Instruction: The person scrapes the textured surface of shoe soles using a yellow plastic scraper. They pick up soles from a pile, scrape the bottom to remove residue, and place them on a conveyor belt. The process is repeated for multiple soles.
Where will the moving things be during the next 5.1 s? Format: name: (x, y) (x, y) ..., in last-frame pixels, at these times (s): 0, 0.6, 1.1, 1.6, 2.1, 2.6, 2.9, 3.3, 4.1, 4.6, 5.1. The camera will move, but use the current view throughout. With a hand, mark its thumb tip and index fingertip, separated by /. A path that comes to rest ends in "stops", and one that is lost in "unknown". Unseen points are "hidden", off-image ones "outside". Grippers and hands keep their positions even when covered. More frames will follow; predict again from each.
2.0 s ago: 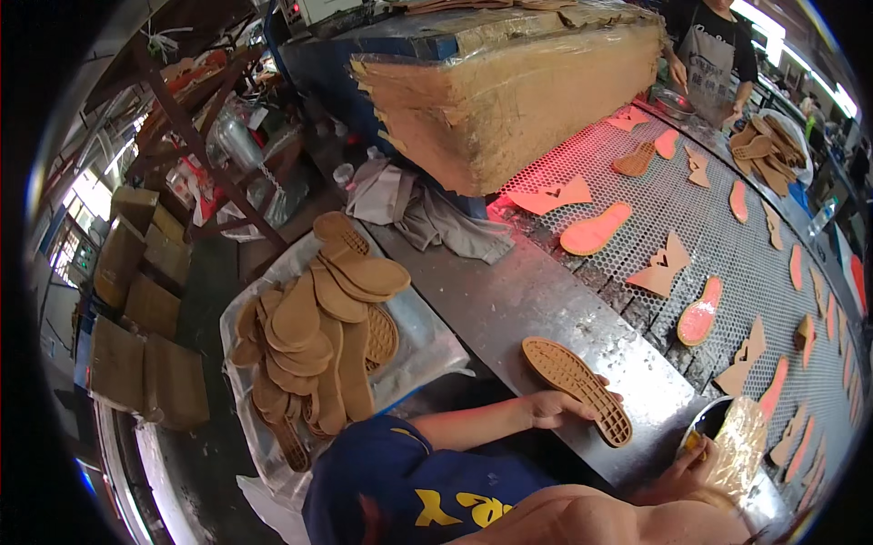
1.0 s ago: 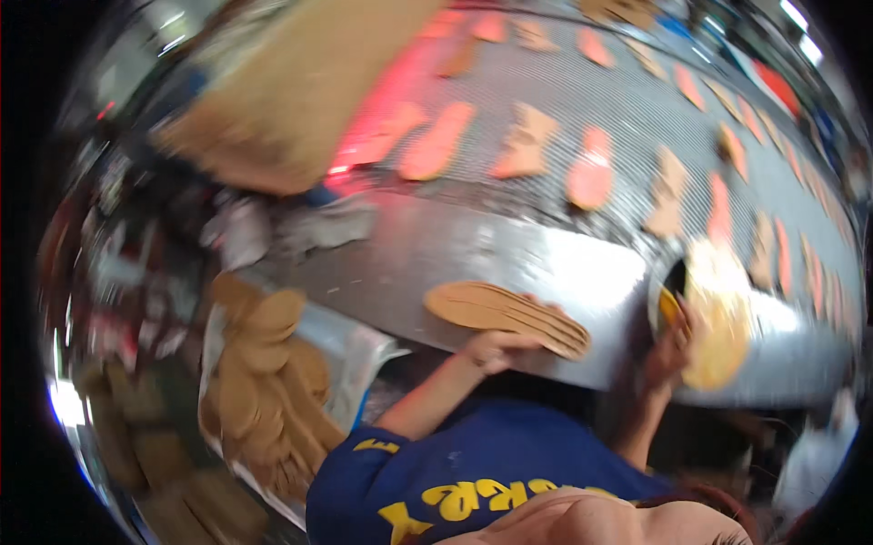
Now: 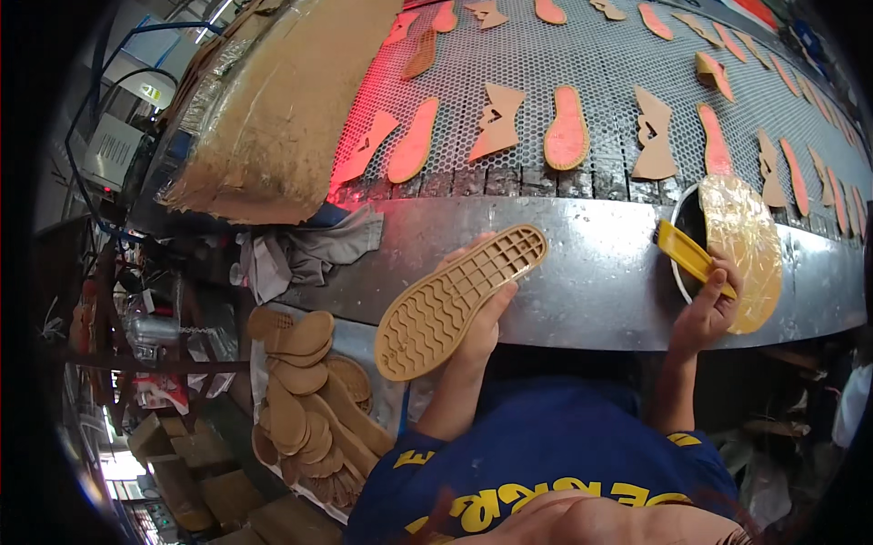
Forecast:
tan rubber shoe sole: (457, 300) (503, 330) (513, 333) (535, 342) (529, 334) (530, 329) (533, 328) (542, 336) (570, 338) (547, 302) (488, 303)
yellow plastic scraper: (693, 258) (581, 287) (593, 298) (618, 288) (609, 322) (550, 357) (558, 344) (553, 376) (578, 372) (656, 262) (554, 278)
left hand: (511, 285)/(471, 249) (556, 299)/(519, 266) (567, 307)/(533, 270) (584, 320)/(537, 297) (571, 306)/(536, 280) (574, 291)/(534, 266) (579, 293)/(540, 268) (593, 313)/(573, 277) (583, 320)/(603, 297) (533, 305)/(583, 274) (459, 282)/(520, 296)
right hand: (722, 273)/(715, 259) (577, 338)/(594, 297) (590, 347)/(608, 307) (610, 325)/(633, 301) (604, 367)/(625, 337) (560, 408)/(577, 371) (564, 392)/(581, 356) (569, 435)/(581, 389) (621, 404)/(614, 379) (669, 273)/(682, 248) (546, 287)/(553, 272)

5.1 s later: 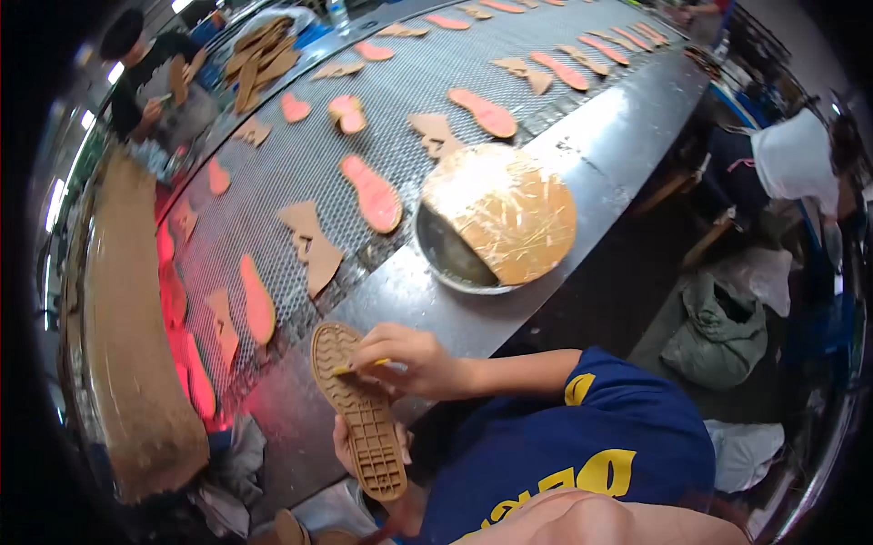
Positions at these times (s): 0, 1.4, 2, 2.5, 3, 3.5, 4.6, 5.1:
tan rubber shoe sole: (360, 410) (386, 379) (398, 372) (404, 367) (411, 361) (418, 354) stops
yellow plastic scraper: (366, 365) (399, 323) (411, 319) (418, 312) (426, 305) (435, 298) (422, 285) (417, 284)
left hand: (329, 413)/(376, 387) (362, 376)/(402, 359) (374, 369)/(414, 352) (379, 365)/(421, 350) (387, 358)/(430, 343) (397, 351)/(438, 333) stops
right hand: (370, 374)/(357, 364) (392, 338)/(387, 325) (403, 331)/(398, 320) (410, 327)/(405, 313) (418, 318)/(413, 306) (427, 311)/(421, 298) (415, 294)/(406, 284) (411, 295)/(402, 287)

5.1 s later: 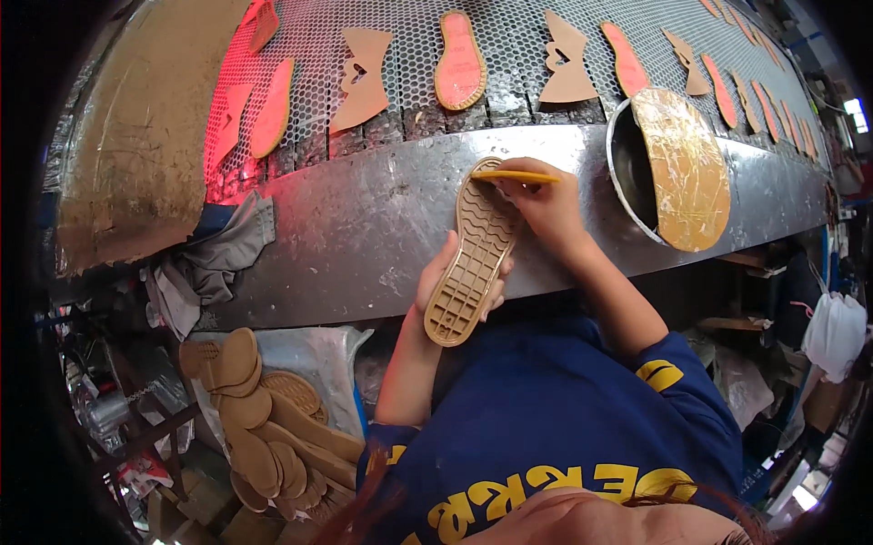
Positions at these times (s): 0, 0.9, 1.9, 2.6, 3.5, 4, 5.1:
tan rubber shoe sole: (473, 253) (476, 248) (328, 19) (244, 31) stops
yellow plastic scraper: (516, 177) (498, 298) (605, 198) (578, 198) (489, 218) (490, 215) (507, 202)
tan rubber shoe sole: hidden hidden hidden hidden (312, 276) (321, 294) (301, 220)
tan rubber shoe sole: hidden hidden hidden (232, 382) (297, 270) (311, 270) (309, 273)
left hand: (447, 230)/(503, 238) (447, 225)/(491, 225) (291, 30)/(338, 4) (274, 369)/(229, 380) (326, 243)/(319, 226) (365, 227)/(357, 213) (314, 262)/(295, 255)
right hand: (501, 184)/(497, 169) (481, 305)/(479, 294) (585, 200)/(591, 193) (560, 203)/(565, 186) (473, 227)/(474, 210) (474, 224)/(475, 210) (493, 208)/(495, 192)

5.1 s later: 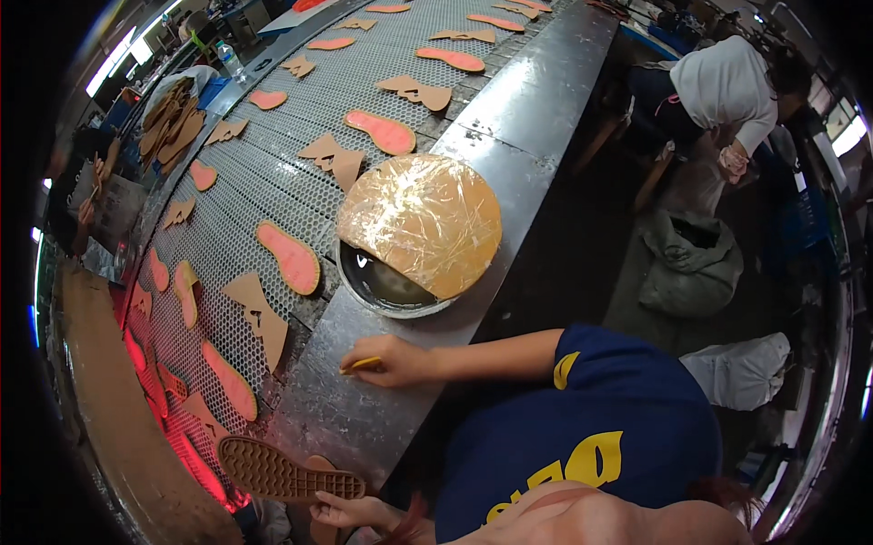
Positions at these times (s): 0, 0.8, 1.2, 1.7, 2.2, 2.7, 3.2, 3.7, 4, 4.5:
yellow plastic scraper: (363, 365) (398, 261) (396, 279) (367, 266) (303, 365) (306, 377) (332, 403) (371, 433) (383, 447) (388, 450)
tan rubber shoe sole: (289, 473) (327, 405) (330, 404) (334, 401) (336, 408) (341, 404) stops
left hand: (320, 490)/(308, 494) (334, 447)/(325, 409) (332, 441)/(332, 404) (337, 437)/(337, 400) (336, 438)/(341, 401) (342, 437)/(341, 401) (338, 436)/(347, 405) (336, 432)/(346, 394) stops
right hand: (361, 377)/(349, 369) (396, 264)/(390, 255) (388, 280)/(387, 275) (364, 264)/(364, 254) (311, 382)/(299, 364) (318, 394)/(305, 378) (348, 416)/(332, 406) (388, 445)/(371, 434) (401, 454)/(380, 446) (410, 450)/(388, 450)

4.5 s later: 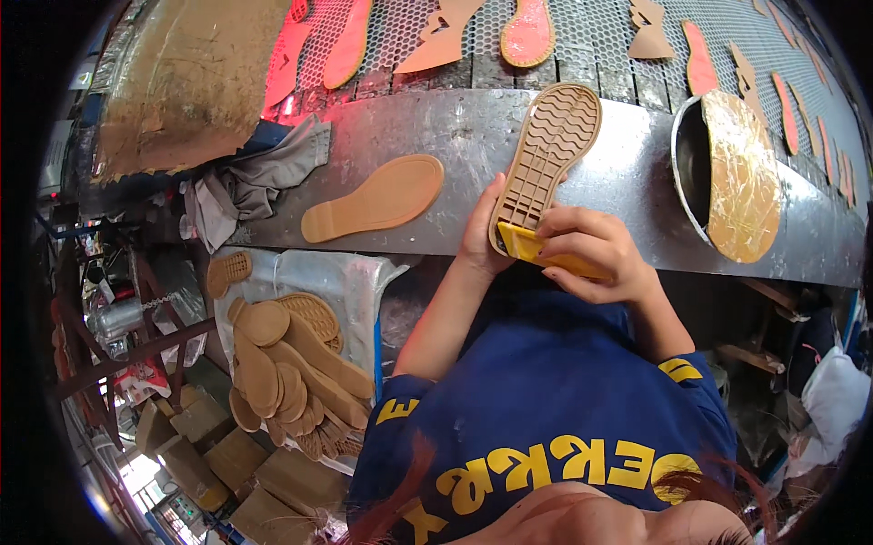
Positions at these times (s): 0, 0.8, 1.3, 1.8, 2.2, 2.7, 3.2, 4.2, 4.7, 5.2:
yellow plastic scraper: (543, 251) (705, 190) (609, 210) (583, 221) (612, 197) (609, 213) (624, 221) (589, 252) (584, 265) (558, 295)
tan rubber shoe sole: (542, 169) (497, 202) (503, 222) (513, 223) (517, 223) (526, 221) (537, 219) (562, 227) (566, 227) (559, 225)
left hand: (495, 172)/(546, 163) (547, 227)/(519, 170) (565, 225)/(539, 176) (577, 234)/(543, 179) (573, 222)/(550, 180) (580, 221)/(552, 178) (593, 226)/(560, 177) (604, 222)/(587, 188) (612, 219)/(592, 185) (608, 222)/(583, 185)
right hand: (553, 273)/(551, 252) (703, 194)/(709, 186) (591, 225)/(617, 209) (569, 239)/(587, 219) (599, 203)/(616, 194) (596, 217)/(612, 217) (609, 227)/(626, 224) (575, 264)/(595, 255) (570, 280)/(589, 261) (550, 316)/(568, 295)

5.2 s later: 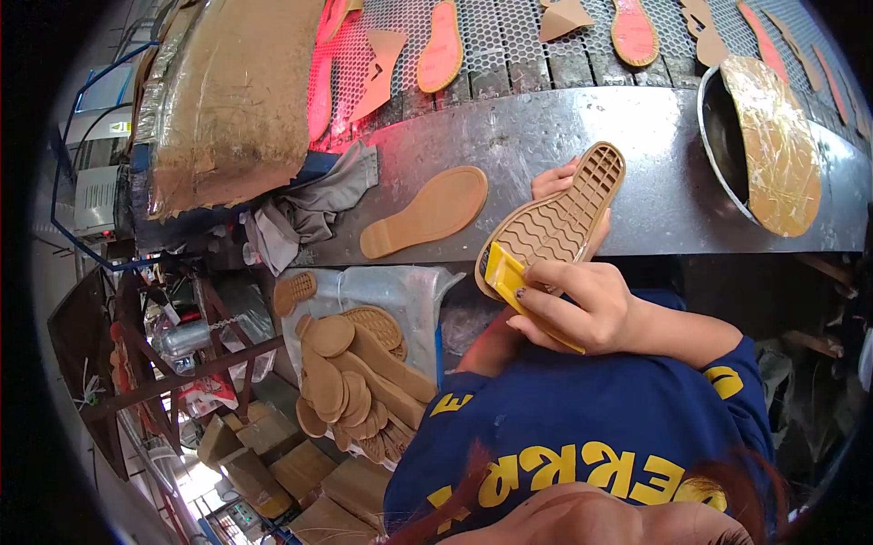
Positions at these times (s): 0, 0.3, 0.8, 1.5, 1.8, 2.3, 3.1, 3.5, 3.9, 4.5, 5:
yellow plastic scraper: (527, 294) (521, 291) (568, 282) (644, 194) (640, 166) hidden hidden hidden (629, 136) (619, 122) (531, 263)
tan rubber shoe sole: (554, 223) (555, 223) (556, 229) (536, 220) (492, 152) (512, 176) (505, 181) (501, 171) (501, 187) (525, 210) (498, 208)
left hand: (611, 213)/(568, 179) (611, 211)/(570, 178) (609, 214)/(568, 180) (594, 218)/(540, 161) (457, 168)/(515, 144) (454, 199)/(522, 179) (456, 199)/(513, 171) (459, 191)/(517, 175) (455, 211)/(512, 177) (467, 228)/(524, 194) (449, 213)/(507, 203)
right hand: (523, 316)/(533, 294) (530, 319)/(535, 300) (583, 294)/(579, 286) (649, 200)/(652, 185) (624, 213)/(633, 194) (590, 194)/(586, 167) (568, 223)/(545, 191) (588, 229)/(571, 194) (647, 143)/(621, 96) (624, 133)/(613, 101) (549, 262)/(521, 252)

